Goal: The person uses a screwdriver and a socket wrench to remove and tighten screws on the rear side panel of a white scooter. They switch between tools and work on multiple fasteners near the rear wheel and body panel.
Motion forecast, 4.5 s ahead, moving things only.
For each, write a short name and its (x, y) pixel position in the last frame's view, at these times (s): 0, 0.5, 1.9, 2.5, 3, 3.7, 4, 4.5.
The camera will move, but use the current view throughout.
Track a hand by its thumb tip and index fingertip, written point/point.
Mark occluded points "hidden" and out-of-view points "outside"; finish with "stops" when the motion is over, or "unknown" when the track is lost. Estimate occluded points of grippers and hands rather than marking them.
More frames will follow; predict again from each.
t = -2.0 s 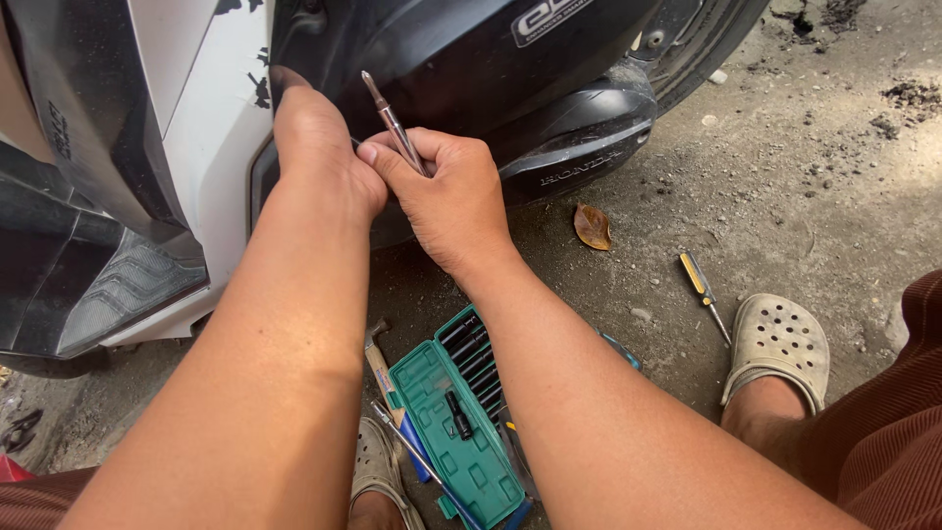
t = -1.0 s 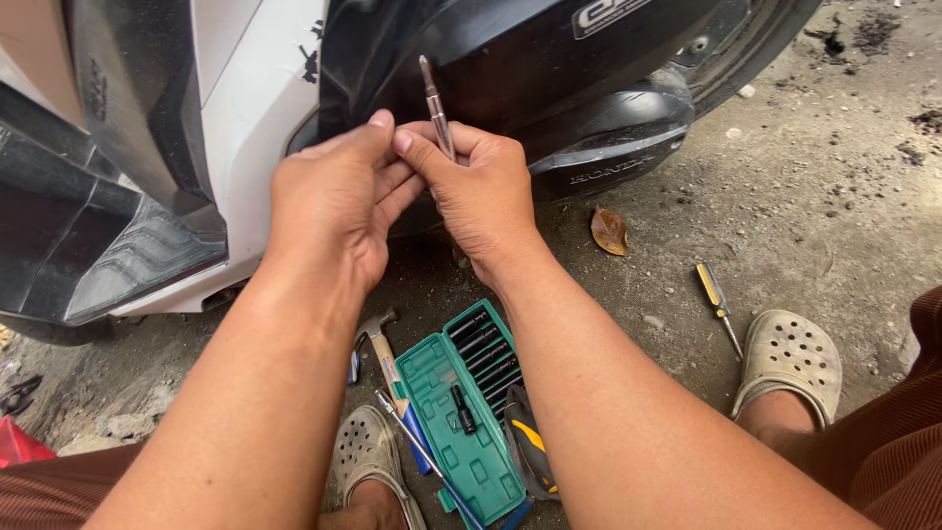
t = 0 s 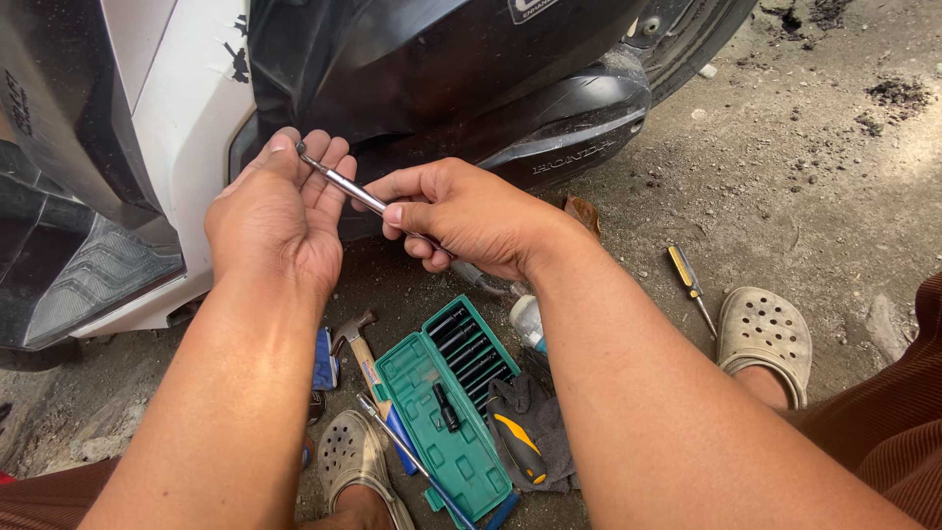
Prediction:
long silver screwdriver bit: (365, 197) (359, 207) (342, 253) (335, 240) (334, 233) (321, 225) (319, 219) (336, 227)
small dark screw: (300, 147) (292, 165) hidden hidden hidden hidden hidden hidden
left hand: (275, 140)/(297, 137) (268, 161)/(298, 160) (285, 178)/(307, 184) (308, 186)/(314, 171) (315, 196)/(304, 165) (330, 262)/(304, 212) (343, 255)/(280, 201) (358, 266)/(302, 250)
right hand: (385, 218)/(358, 209) (379, 228)/(354, 212) (332, 252)/(343, 184) (322, 240)/(299, 153) (322, 241)/(294, 146) (317, 233)/(284, 139) (308, 221)/(286, 124) (329, 233)/(299, 150)

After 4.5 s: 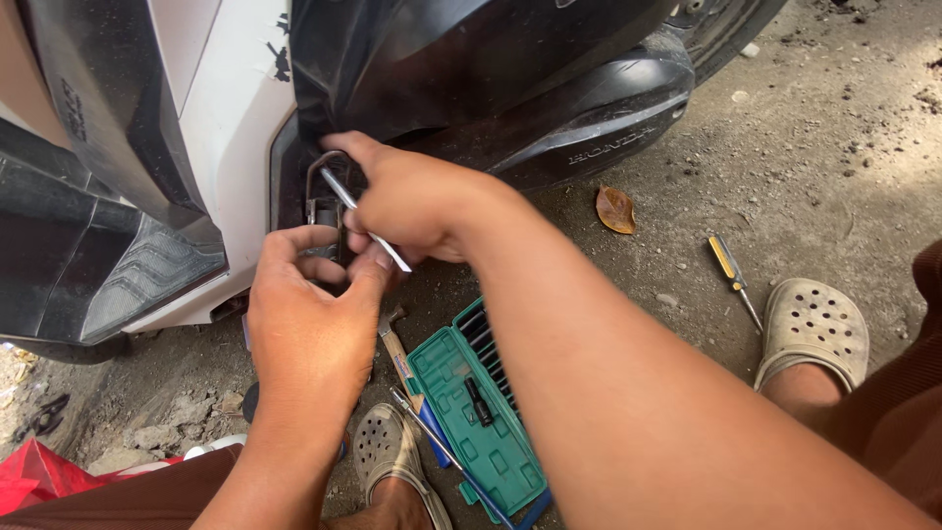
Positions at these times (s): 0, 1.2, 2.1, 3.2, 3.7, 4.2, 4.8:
long silver screwdriver bit: (362, 218) (472, 213) (459, 198) (464, 221) (459, 225) (429, 247) (373, 244)
small dark screw: hidden hidden hidden (396, 173) (384, 183) (370, 193) (322, 168)
left hand: (385, 257)/(330, 241) (371, 124)/(375, 119) (409, 183)/(406, 180) (385, 179)/(396, 170) (365, 178)/(376, 170) (351, 180)/(358, 171) (318, 177)/(316, 168)
right hand: (356, 224)/(324, 141) (449, 218)/(454, 215) (465, 216)/(443, 215) (474, 240)/(463, 240) (476, 253)/(461, 245) (437, 261)/(428, 272) (376, 270)/(380, 269)

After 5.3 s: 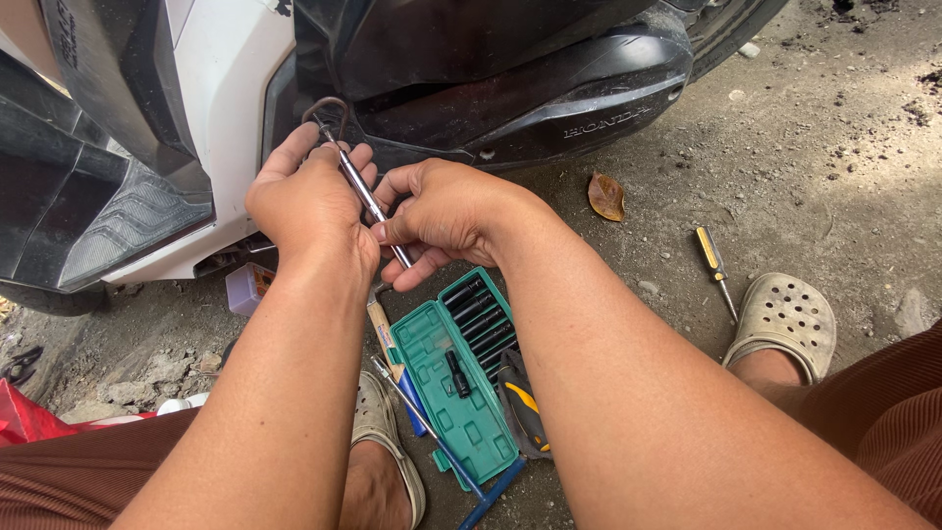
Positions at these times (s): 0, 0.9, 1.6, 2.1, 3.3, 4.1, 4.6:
long silver screwdriver bit: (367, 199) (360, 182) (342, 174) (338, 168) stops
left hand: (328, 145)/(317, 128) (320, 154)/(295, 122) (331, 164)/(304, 135) (330, 158)/(302, 136) (329, 154)/(304, 132) (327, 150)/(302, 132) (321, 145)/(312, 133)
right hand: (373, 229)/(370, 228) (358, 204)/(357, 204) (332, 181)/(328, 182) (328, 172)/(331, 175) (320, 164)/(328, 172) (320, 159)/(312, 166) (327, 152)/(321, 165)

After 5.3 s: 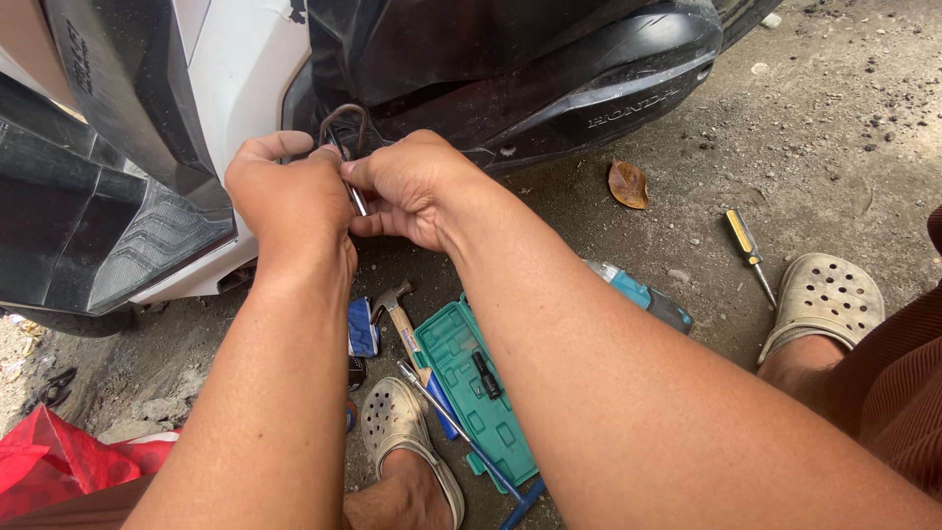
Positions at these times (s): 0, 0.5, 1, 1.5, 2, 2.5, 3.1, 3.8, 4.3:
left hand: (330, 146)/(309, 137) (341, 137)/(320, 133) (334, 137)/(310, 139) (344, 139)/(320, 134) (335, 143)/(300, 161) (330, 137)/(296, 153) (326, 140)/(285, 154) (339, 136)/(303, 149) (335, 152)/(317, 151)
right hand: (340, 163)/(333, 177) (343, 171)/(329, 181) (342, 166)/(327, 175) (342, 160)/(324, 171) (341, 181)/(338, 182) (338, 186)/(349, 176) (329, 181)/(340, 194) (341, 177)/(350, 194) (347, 174)/(338, 189)

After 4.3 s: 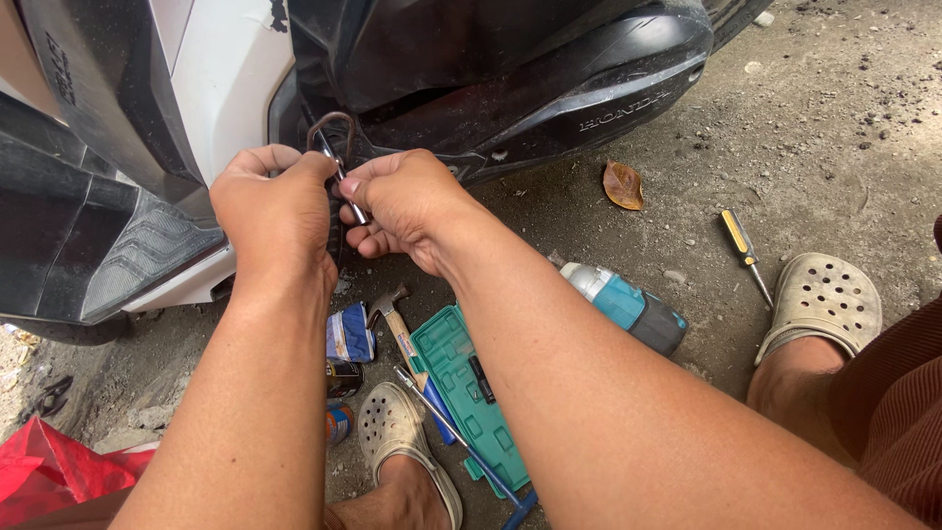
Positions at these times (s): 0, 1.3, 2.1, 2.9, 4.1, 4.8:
right hand: (338, 180)/(329, 195) (333, 199)/(330, 190) (328, 193)/(324, 184) (329, 184)/(322, 174) (336, 202)/(332, 193) (334, 193)/(330, 187)

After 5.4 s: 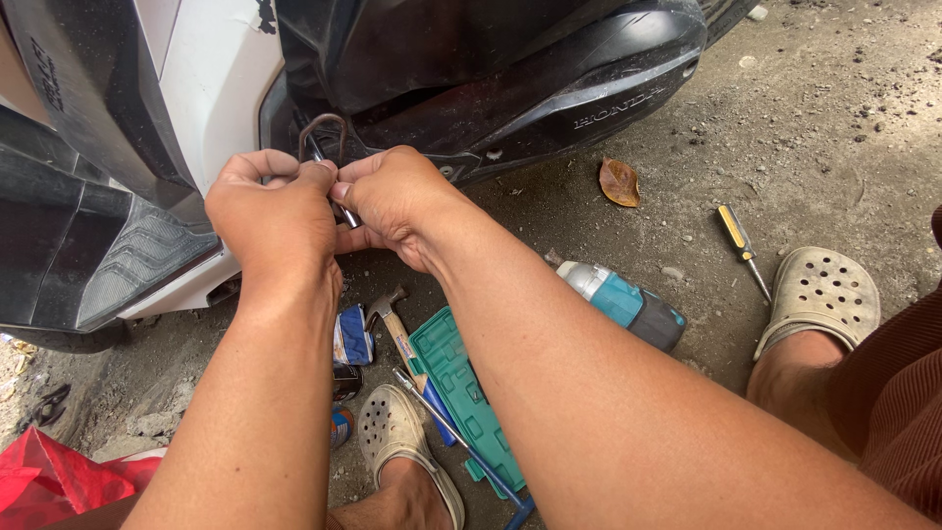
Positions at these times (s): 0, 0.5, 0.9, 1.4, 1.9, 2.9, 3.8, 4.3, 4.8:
long silver screwdriver bit: (333, 183) (335, 185) (366, 219) (416, 252) (473, 249) (455, 257) (441, 272) (449, 271) (454, 262)
left hand: (324, 166)/(302, 164) (315, 163)/(305, 165) (361, 117)/(305, 77) (404, 95)/(353, 88) (398, 55)/(294, 53) (412, 114)/(327, 145) outside/(323, 55) outside outside/(290, 1)
right hand: (329, 182)/(317, 192) (335, 190)/(329, 192) (336, 192)/(332, 206) (427, 264)/(419, 270) (485, 268)/(479, 275) (467, 277)/(467, 282) (454, 296)/(459, 299) (458, 291)/(465, 295) (467, 289)/(468, 291)

